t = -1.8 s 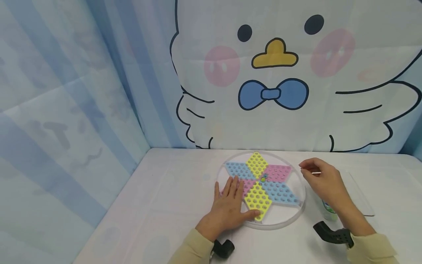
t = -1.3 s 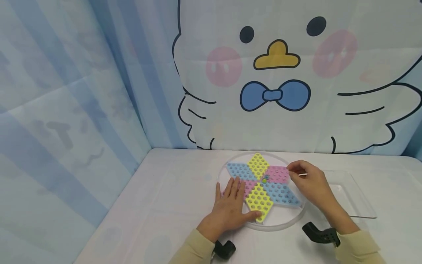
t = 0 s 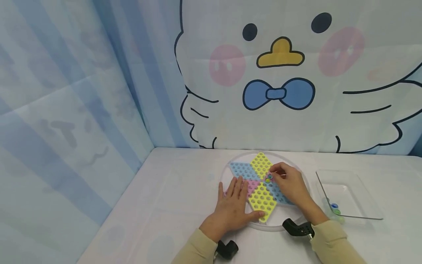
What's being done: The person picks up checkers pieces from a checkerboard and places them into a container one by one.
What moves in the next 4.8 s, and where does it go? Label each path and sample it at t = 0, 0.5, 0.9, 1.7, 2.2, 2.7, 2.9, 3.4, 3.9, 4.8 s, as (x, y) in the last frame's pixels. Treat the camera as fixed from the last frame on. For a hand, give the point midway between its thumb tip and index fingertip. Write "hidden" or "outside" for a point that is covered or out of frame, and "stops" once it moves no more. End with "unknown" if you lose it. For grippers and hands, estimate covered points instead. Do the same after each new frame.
light blue marble: (270, 177) (270, 176) (270, 176) (270, 176) (271, 175) (274, 172) (276, 172) (280, 171) (288, 171) (310, 171)
right hand: (272, 171) (271, 174) (270, 174) (271, 174) (273, 171) (276, 169) (277, 169) (281, 168) (289, 167) (310, 167)

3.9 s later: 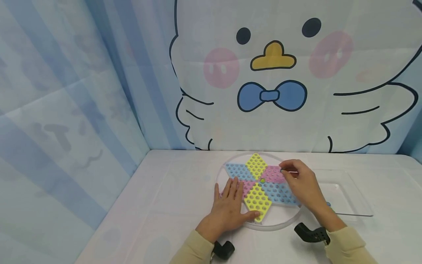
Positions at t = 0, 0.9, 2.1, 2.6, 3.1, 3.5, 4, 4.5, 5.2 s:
light blue marble: (282, 171) (303, 170) (324, 177) (325, 185) (323, 190) (320, 194) stops
right hand: (283, 168) (304, 167) (322, 172) (324, 181) (323, 185) (322, 185) (321, 176) (315, 170) (299, 169)

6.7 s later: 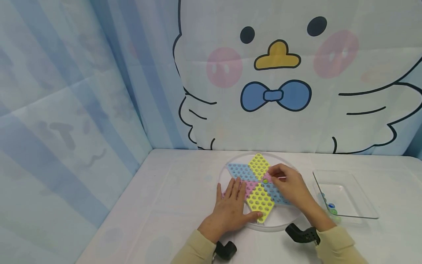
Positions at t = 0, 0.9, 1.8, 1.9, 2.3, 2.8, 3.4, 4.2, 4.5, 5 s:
yellow-green marble: (265, 181) (265, 180) (265, 180) (265, 180) (267, 179) (270, 176) (276, 173) (290, 171) (296, 172) (307, 173)
right hand: (271, 173) (265, 178) (265, 179) (265, 179) (267, 177) (271, 173) (276, 170) (290, 169) (296, 169) (307, 169)

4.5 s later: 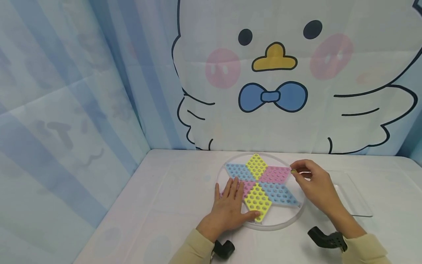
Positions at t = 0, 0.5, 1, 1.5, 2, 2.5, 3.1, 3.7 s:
yellow-green marble: (293, 172) (304, 172) (312, 173) (322, 175) (327, 180) (327, 185) (326, 190) (324, 195)
right hand: (293, 169) (303, 169) (311, 169) (321, 171) (325, 175) (326, 182) (325, 186) (323, 189)

